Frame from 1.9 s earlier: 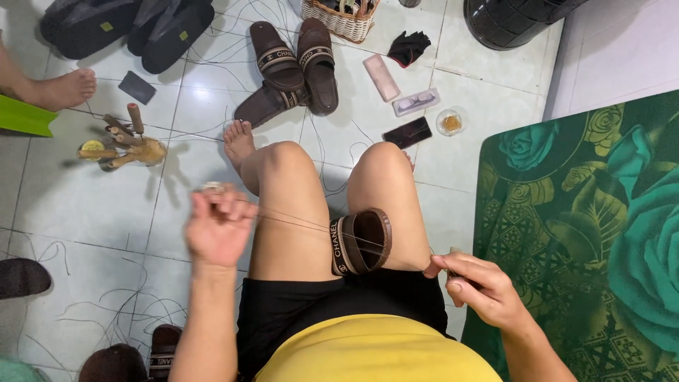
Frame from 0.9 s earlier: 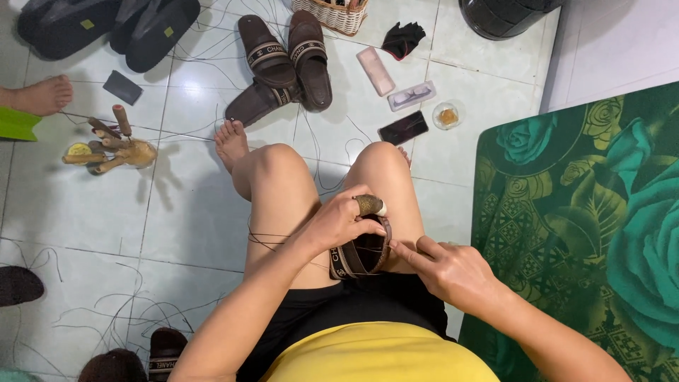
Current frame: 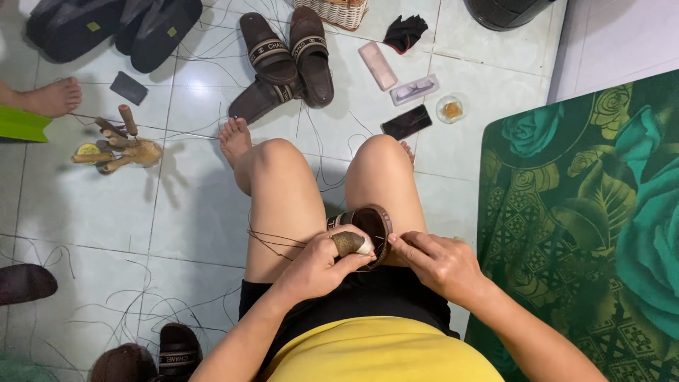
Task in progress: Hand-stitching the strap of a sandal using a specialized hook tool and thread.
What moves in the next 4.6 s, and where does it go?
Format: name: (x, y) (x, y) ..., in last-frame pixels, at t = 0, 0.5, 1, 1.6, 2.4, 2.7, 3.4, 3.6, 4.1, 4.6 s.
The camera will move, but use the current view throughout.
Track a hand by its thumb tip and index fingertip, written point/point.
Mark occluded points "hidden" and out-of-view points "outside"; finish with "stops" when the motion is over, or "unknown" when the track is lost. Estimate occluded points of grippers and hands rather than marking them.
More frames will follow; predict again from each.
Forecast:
wooden-handled hook awl: (397, 243) (395, 243) (455, 270) (417, 278) (570, 244) (535, 220) (410, 248) (413, 250) (446, 271) (405, 260)
dark stitching thread: (278, 242) (283, 240) (294, 239) (289, 243) (395, 240) (404, 238) (401, 207) (402, 207) (284, 231) (313, 248)
left hand: (372, 257)/(370, 256) (376, 246)/(371, 249) (370, 240)/(371, 236) (388, 256)/(379, 260) (360, 244)/(363, 250) (355, 248)/(357, 252) (381, 147)/(384, 155) (369, 162)/(372, 170) (148, 212)/(174, 225) (311, 225)/(303, 212)
right hand: (406, 249)/(393, 240) (407, 249)/(392, 240) (445, 277)/(431, 254) (394, 273)/(392, 271) (590, 197)/(578, 179) (529, 212)/(536, 183) (387, 256)/(387, 255) (392, 262)/(392, 261) (443, 278)/(426, 249) (414, 268)/(394, 246)

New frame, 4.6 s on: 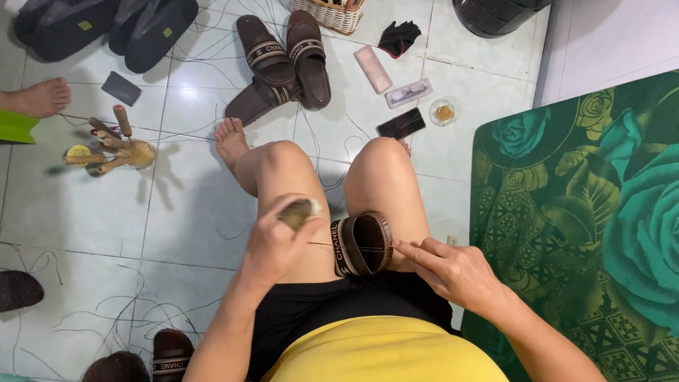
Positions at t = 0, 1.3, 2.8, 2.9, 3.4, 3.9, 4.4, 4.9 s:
brown Chanel slide sandal: (362, 244) (370, 234) (367, 237) (367, 237) (367, 237) (367, 237) (378, 240) (362, 240)
wooden-handled hook awl: (410, 255) (396, 247) (428, 272) (415, 287) (397, 268) (648, 206) (415, 232) (411, 236)
dark stitching thread: (320, 244) (282, 241) (292, 247) (292, 248) (289, 247) (412, 234) (290, 241) (311, 198)
left hand: (319, 221)/(311, 208) (371, 263)/(365, 261) (384, 260)/(373, 277) (388, 262)/(367, 276) (370, 260)/(368, 282) (364, 248)/(365, 240) (376, 245)/(373, 244) (377, 130)/(380, 142)
right hand: (418, 263)/(399, 241) (412, 255)/(396, 244) (408, 271)/(406, 268) (401, 284)/(399, 282) (402, 277)/(395, 267) (678, 162)/(666, 146) (405, 238)/(403, 231) (393, 245)/(392, 243)

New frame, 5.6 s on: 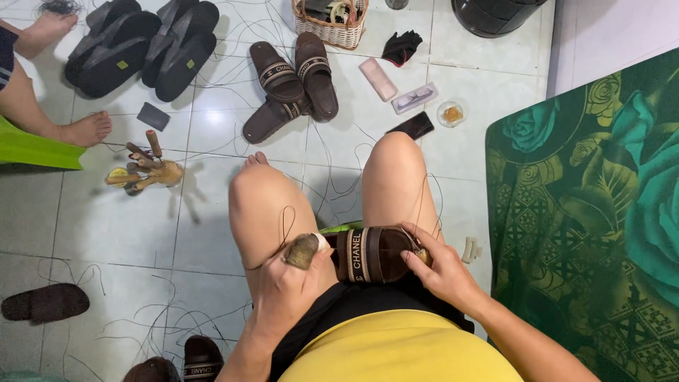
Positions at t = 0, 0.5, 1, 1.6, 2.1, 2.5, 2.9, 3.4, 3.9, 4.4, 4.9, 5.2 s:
brown Chanel slide sandal: (371, 255) (359, 259) (375, 257) (373, 253) (373, 253) (374, 244) (371, 240) (374, 245) stops
wooden-handled hook awl: (420, 255) (411, 269) (423, 276) (445, 257) (419, 273) (417, 269) (415, 267) (410, 264) (414, 263) (409, 264) (456, 285) (452, 282)
dark stitching thread: (286, 228) (280, 280) (330, 285) (335, 242) (330, 253) (303, 244) (303, 244) (296, 245) (300, 257) (301, 258) (307, 258) (311, 251)
left hand: (325, 251)/(325, 247) (356, 290)/(355, 292) (283, 307)/(271, 309) (308, 216)/(312, 217) (323, 240)/(320, 229) (398, 277)/(398, 243) (399, 270)/(400, 240) (377, 269)/(368, 262) (380, 285)/(378, 286) (384, 263)/(385, 256) (388, 255)/(383, 248) (375, 274)/(382, 266)
right hand: (405, 256)/(401, 225) (397, 271)/(397, 243) (407, 287)/(400, 241) (439, 265)/(426, 240) (424, 279)/(407, 264) (429, 275)/(409, 262) (429, 274)/(407, 262) (417, 270)/(403, 259) (421, 270)/(403, 259) (419, 271)/(402, 260) (463, 297)/(441, 271) (432, 291)/(429, 274)

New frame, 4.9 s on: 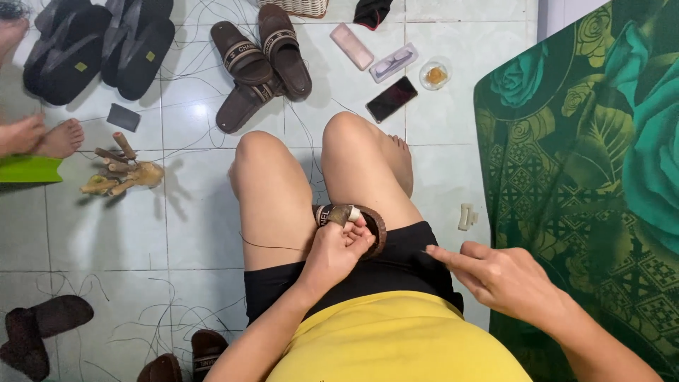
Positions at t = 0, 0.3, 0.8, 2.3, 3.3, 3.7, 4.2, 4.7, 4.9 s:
brown Chanel slide sandal: (359, 223) (359, 223) (359, 223) (359, 223) (359, 223) (355, 241) (353, 243) (354, 241) (358, 238)
wooden-handled hook awl: (441, 258) (438, 255) (408, 271) (404, 240) (396, 248) (395, 245) (396, 248) (392, 244) (396, 240)
dark stitching thread: (282, 247) (285, 240) (279, 239) (282, 212) (283, 235) (260, 232) stops
left hand: (368, 234)/(362, 227) (354, 255)/(360, 247) (377, 258)/(373, 261) (351, 145)/(355, 153) (220, 214)/(207, 209) (366, 229)/(365, 214) (376, 228)/(378, 226) (377, 232)/(375, 214) (381, 233)/(375, 215)
right hand: (449, 269)/(424, 245) (417, 266)/(414, 248) (393, 275)/(388, 265) (384, 252)/(384, 249) (404, 259)/(386, 238) (410, 254)/(385, 240) (414, 257)/(382, 239) (402, 250)/(380, 236) (403, 246)/(386, 236)

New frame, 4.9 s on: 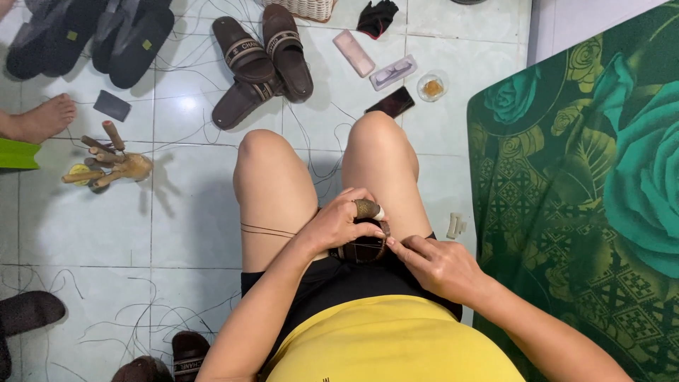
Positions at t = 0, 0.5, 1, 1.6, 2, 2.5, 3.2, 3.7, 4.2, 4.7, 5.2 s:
brown Chanel slide sandal: (363, 242) (360, 238) (358, 232) (351, 233) (351, 233) (351, 233) (351, 233) (351, 233) (351, 233) (353, 233) (348, 236)
wooden-handled hook awl: (401, 246) (397, 240) (394, 258) (393, 253) (396, 256) (444, 271) (388, 264) (413, 258) (650, 226) (406, 251) (400, 244)
dark stitching thread: (269, 230) (269, 230) (269, 230) (277, 245) (276, 248) (287, 248) (282, 253) (281, 254) (421, 242) (274, 260) (279, 237)
left hand: (386, 238)/(379, 220) (386, 233)/(374, 214) (364, 254)/(359, 242) (371, 263)/(375, 260) (361, 265)/(360, 252) (365, 268)/(358, 262) (366, 258)/(366, 283) (358, 260)/(359, 266) (353, 251)/(356, 246) (364, 253)/(361, 246) (352, 140)/(356, 148)
right hand: (407, 252)/(391, 241) (402, 247)/(387, 239) (405, 268)/(385, 254) (401, 260)/(384, 248) (404, 262)/(384, 252) (426, 282)/(418, 259) (396, 276)/(392, 262) (430, 261)/(407, 258) (638, 196)/(636, 198) (392, 260)/(387, 254) (381, 259)/(380, 256)

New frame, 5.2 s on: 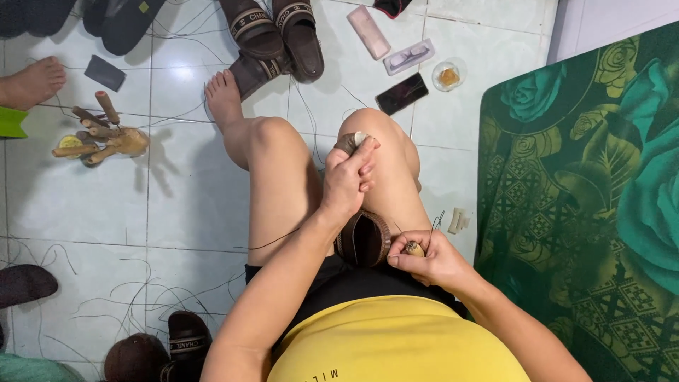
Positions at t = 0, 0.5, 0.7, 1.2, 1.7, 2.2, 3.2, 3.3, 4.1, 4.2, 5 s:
brown Chanel slide sandal: (363, 240) (363, 240) (363, 240) (363, 240) (363, 240) (375, 251) (364, 242) stops
wooden-handled hook awl: (413, 249) (464, 272) (466, 275) (444, 261) (410, 259) (410, 259) (406, 259) (407, 259) (443, 281) (450, 285) (433, 275)
dark stitching thread: (289, 235) (344, 258) (276, 235) (303, 234) (266, 242) (278, 242) (284, 248) (282, 251) (291, 244) (293, 244) (288, 249)
left hand: (372, 138)/(375, 147) (285, 248)/(302, 237) (142, 212)/(153, 221) (373, 274)/(367, 269) (60, 272)/(70, 247) (386, 241)/(379, 223) (369, 273)/(361, 276) (375, 283)/(381, 274) (375, 248)/(373, 239) (374, 256)/(371, 251) (387, 255)/(380, 282)
right hand: (392, 263)/(391, 260) (464, 281)/(436, 255) (461, 283)/(439, 255) (442, 273)/(426, 247) (420, 272)/(404, 249) (434, 277)/(403, 250) (412, 270)/(399, 253) (414, 269)/(399, 252) (469, 299)/(444, 270) (453, 300)/(437, 272) (437, 285)/(436, 278)

